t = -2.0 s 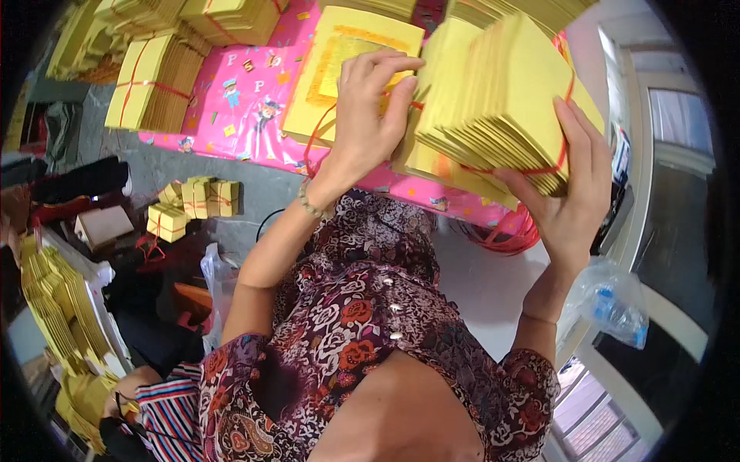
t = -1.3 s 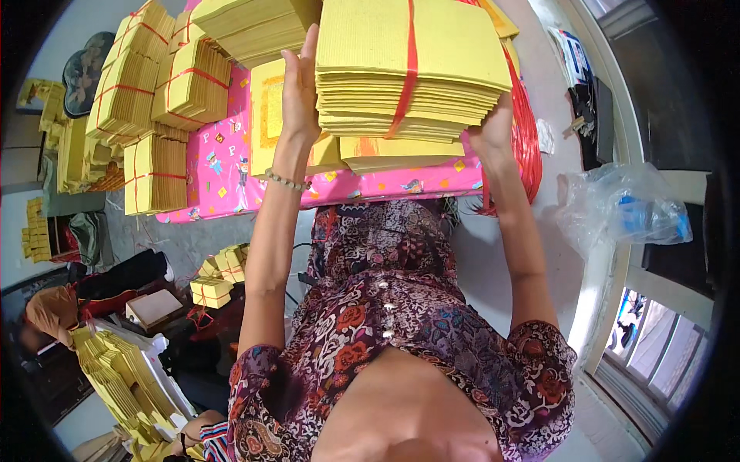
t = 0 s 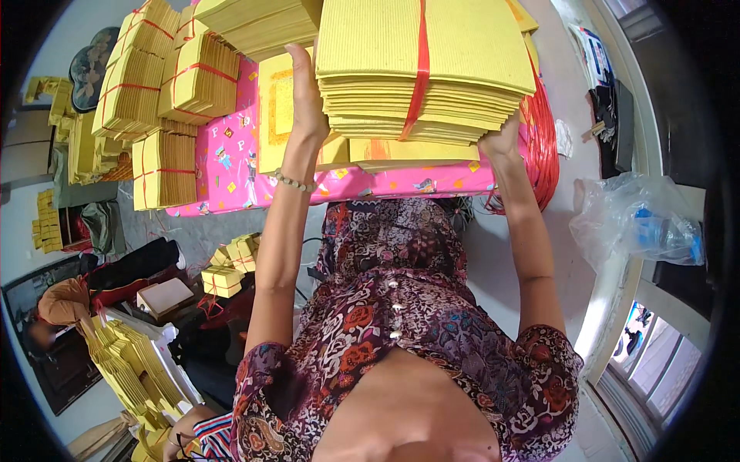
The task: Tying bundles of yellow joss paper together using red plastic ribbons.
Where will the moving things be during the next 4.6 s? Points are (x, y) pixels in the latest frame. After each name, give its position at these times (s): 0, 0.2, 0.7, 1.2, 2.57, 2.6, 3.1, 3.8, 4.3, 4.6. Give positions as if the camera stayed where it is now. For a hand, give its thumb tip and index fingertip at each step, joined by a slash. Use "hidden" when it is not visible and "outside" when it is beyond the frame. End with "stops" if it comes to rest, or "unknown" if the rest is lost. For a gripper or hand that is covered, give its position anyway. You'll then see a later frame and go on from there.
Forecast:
red plastic ribbon: hidden hidden hidden (316, 132) (545, 116) (545, 116) (552, 81) outside outside (492, 20)
left hand: (297, 48)/(353, 46) (298, 59)/(351, 49) (303, 47)/(346, 40) (330, 138)/(340, 156) (295, 100)/(299, 109) (294, 99)/(299, 109) (272, 78)/(297, 85) outside (496, 29)/(488, 29) (493, 28)/(482, 23)
right hand: (499, 97)/(480, 73) (503, 96)/(481, 71) (488, 90)/(486, 70) (491, 138)/(469, 136) (523, 107)/(503, 118) (524, 107)/(503, 118) (554, 71)/(542, 67) (497, 16)/(508, 3) outside outside

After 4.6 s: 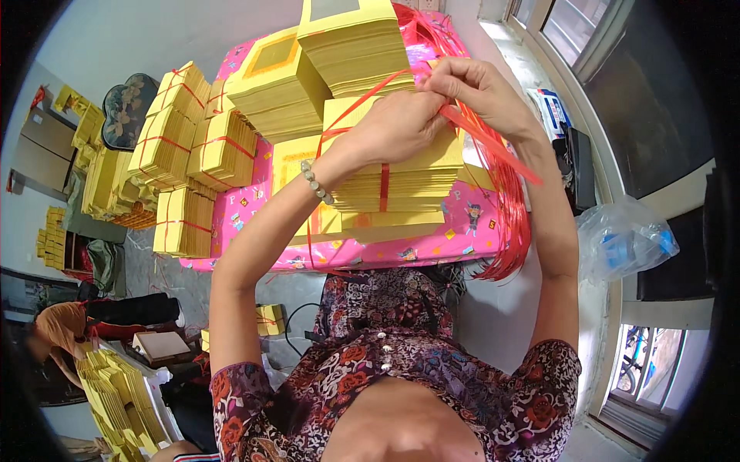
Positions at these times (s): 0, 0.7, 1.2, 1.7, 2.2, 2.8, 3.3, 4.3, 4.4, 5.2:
red plastic ribbon: (446, 109) (450, 110) (449, 112) (442, 110) (448, 114) (448, 106) (452, 105) (439, 127) (440, 131) (431, 125)
left hand: (446, 116)/(441, 112) (452, 97)/(438, 134) (448, 98)/(426, 134) (450, 92)/(434, 123) (431, 114)/(450, 103) (428, 113)/(441, 102) (432, 116)/(443, 106) (403, 128)/(409, 118) (403, 129)/(403, 122) (424, 99)/(431, 106)
right hand: (432, 81)/(424, 89) (534, 174)/(519, 180) (495, 126)/(510, 126) (465, 129)/(468, 120) (449, 110)/(436, 110) (457, 89)/(450, 99) (479, 107)/(490, 114) (508, 102)/(504, 119) (506, 104)/(502, 119) (464, 109)/(453, 104)

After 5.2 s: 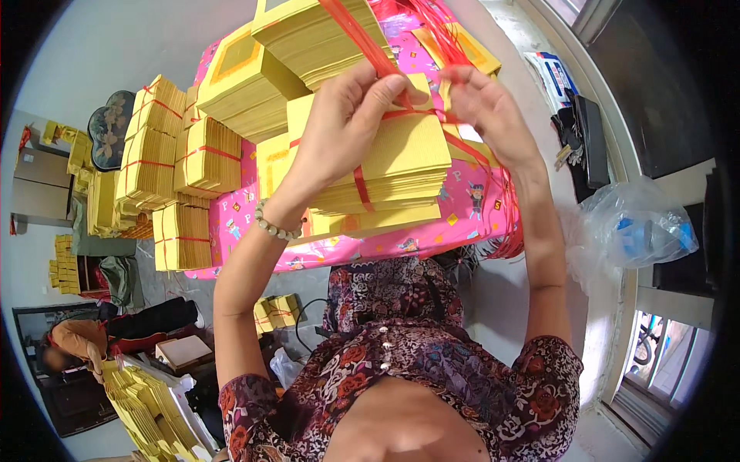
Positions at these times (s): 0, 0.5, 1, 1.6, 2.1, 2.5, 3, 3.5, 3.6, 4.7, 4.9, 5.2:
red plastic ribbon: (412, 111) (432, 116) (435, 116) (442, 115) (443, 79) (437, 73) (435, 110) (434, 114) (432, 113) (423, 117) (423, 115) (407, 115)
left hand: (399, 82)/(410, 87) (399, 89)/(403, 110) (406, 81)/(400, 102) (420, 81)/(404, 101) (444, 96)/(422, 107) (456, 85)/(421, 108) (444, 102)/(430, 113) (425, 113)/(429, 101) (423, 110)/(432, 98) (394, 114)/(384, 113) (390, 115)/(379, 115) (383, 99)/(382, 95)
right hand: (450, 86)/(439, 80) (478, 60)/(456, 62) (483, 58)/(462, 60) (510, 53)/(485, 54) (433, 21)/(412, 16) (447, 38)/(438, 29) (445, 128)/(451, 114) (437, 99)/(425, 99) (434, 102)/(420, 99) (461, 119)/(468, 116) (453, 120)/(458, 118) (448, 146)/(436, 144)

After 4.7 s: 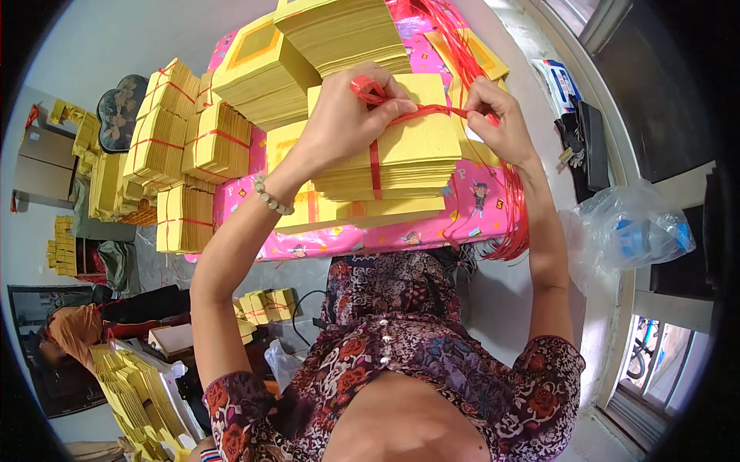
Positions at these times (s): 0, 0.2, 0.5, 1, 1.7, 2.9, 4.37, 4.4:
red plastic ribbon: (432, 110) (433, 109) (418, 106) (432, 102) (413, 98) (444, 96) stops
left hand: (405, 104)/(396, 103) (401, 105)/(391, 105) (396, 88)/(395, 86) (419, 71)/(427, 75) (382, 66)/(388, 70) (451, 64)/(436, 103) (442, 102)/(423, 99) (441, 102)/(422, 98)
right hand: (468, 115)/(476, 113) (461, 115)/(466, 114) (455, 141)/(444, 139) (510, 69)/(497, 94) (405, 81)/(393, 73) (438, 84)/(436, 56) (442, 82)/(443, 85) (442, 82)/(444, 86)

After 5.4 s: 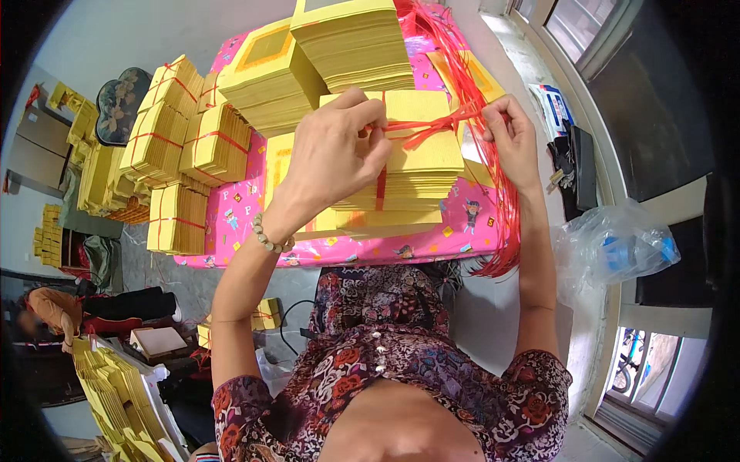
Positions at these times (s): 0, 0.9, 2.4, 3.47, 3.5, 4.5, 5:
banded bundle of yellow joss paper: (391, 148) (391, 148) (395, 139) (381, 134) (380, 133) (371, 135) (344, 137)
red plastic ribbon: (446, 121) (445, 121) (448, 104) (377, 75) (379, 73) (365, 74) (387, 48)
left hand: (377, 134)/(370, 129) (306, 122)/(306, 100) (300, 121)/(332, 110) (345, 167)/(330, 138) (358, 176)/(328, 140) (321, 167)/(300, 143) (256, 160)/(308, 129)
right hand: (484, 109)/(485, 118) (489, 126)/(462, 111) (484, 133)/(441, 124) (456, 128)/(434, 124) (456, 129)/(435, 124) (435, 172)/(445, 125) (396, 185)/(436, 104)

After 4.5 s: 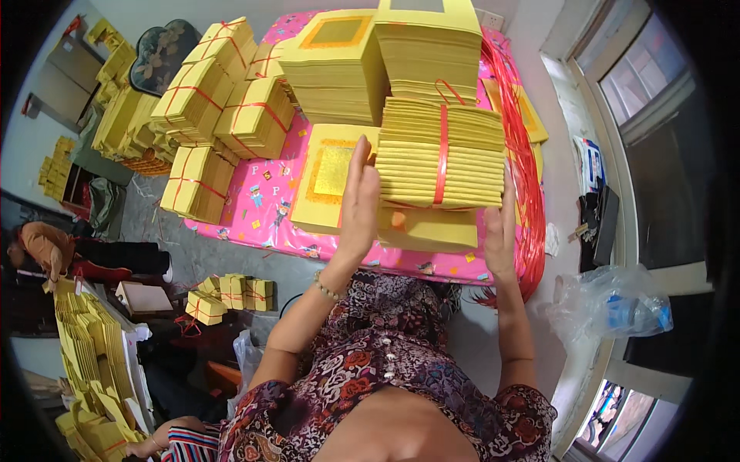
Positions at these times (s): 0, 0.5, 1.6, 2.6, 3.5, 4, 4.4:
banded bundle of yellow joss paper: (442, 152) (425, 148) (236, 89) (230, 86) (233, 68) (262, 38) (272, 46)
red plastic ribbon: (449, 91) (483, 76) (231, 66) (226, 60) (229, 43) (265, 15) hidden
left hand: (383, 169)/(361, 138) (320, 143)/(376, 127) (214, 109)/(237, 129) (216, 87)/(234, 101) (219, 59)/(229, 72) (253, 28)/(263, 43) (263, 24)/(285, 28)
right hand: (490, 203)/(505, 161) (457, 208)/(508, 141) (255, 53)/(261, 32) (389, 135)/(391, 125) (520, 190)/(524, 183) (493, 230)/(499, 222) (488, 238)/(496, 228)

